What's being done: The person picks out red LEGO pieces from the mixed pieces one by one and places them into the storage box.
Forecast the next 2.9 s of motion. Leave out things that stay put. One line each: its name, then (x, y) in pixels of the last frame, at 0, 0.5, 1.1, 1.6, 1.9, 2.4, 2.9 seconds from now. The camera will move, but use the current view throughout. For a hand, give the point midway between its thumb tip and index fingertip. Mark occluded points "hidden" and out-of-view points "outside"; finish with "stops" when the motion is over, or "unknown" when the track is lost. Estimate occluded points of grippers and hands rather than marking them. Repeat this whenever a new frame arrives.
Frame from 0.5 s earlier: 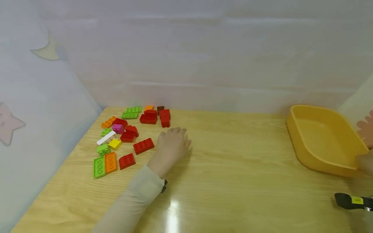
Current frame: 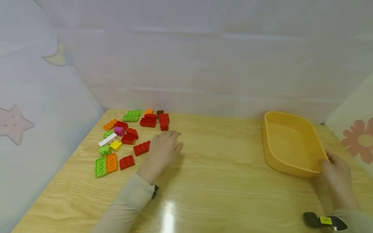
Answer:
yellow plastic storage box: (293, 144) (288, 142) (282, 140) (267, 138) (257, 136) (239, 136) (221, 136)
left hand: (186, 139) (185, 139) (190, 142) (191, 149) (184, 145) (175, 140) (160, 133)

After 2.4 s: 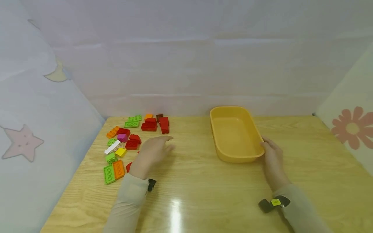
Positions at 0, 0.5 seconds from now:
yellow plastic storage box: (236, 134) (220, 135)
left hand: (177, 143) (161, 137)
right hand: (266, 139) (250, 138)

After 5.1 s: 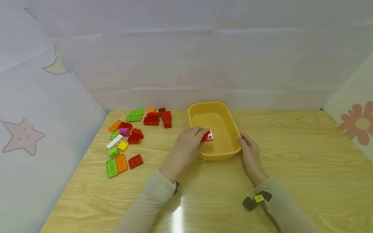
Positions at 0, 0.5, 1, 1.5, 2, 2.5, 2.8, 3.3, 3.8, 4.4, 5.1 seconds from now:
flat red 2x4 LEGO plate: (206, 136) (218, 139) (217, 140) (218, 147) (217, 148) (214, 147) stops
left hand: (211, 136) (222, 139) (220, 141) (223, 146) (223, 147) (219, 140) (212, 136) (188, 136) (161, 145) (146, 157) (142, 161)

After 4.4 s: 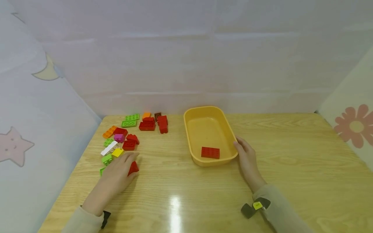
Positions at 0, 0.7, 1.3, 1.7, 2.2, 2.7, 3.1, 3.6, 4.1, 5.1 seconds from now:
short red LEGO brick: (133, 168) (133, 167) (132, 167) (135, 162) (148, 156) (166, 154) (179, 152) (191, 147) (199, 142) (209, 137)
left hand: (141, 164) (138, 168) (137, 169) (140, 163) (153, 157) (171, 155) (184, 152) (196, 147) (205, 141) (214, 137)

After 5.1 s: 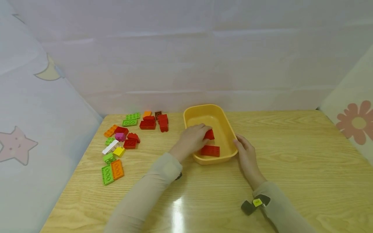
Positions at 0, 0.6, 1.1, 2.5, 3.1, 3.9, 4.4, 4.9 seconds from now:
left hand: (214, 135) (216, 138) (216, 139) (175, 136) (152, 134) (141, 133) stops

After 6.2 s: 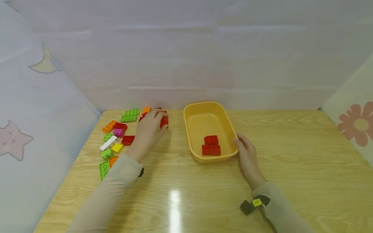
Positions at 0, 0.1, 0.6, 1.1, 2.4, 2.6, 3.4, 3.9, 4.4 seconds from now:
small red sloped LEGO brick: (164, 121) (166, 121) (183, 117) (194, 123) (201, 137) stops
left hand: (170, 120) (173, 120) (189, 116) (201, 123) (210, 139) (210, 139) (209, 135) (198, 127) (174, 129)

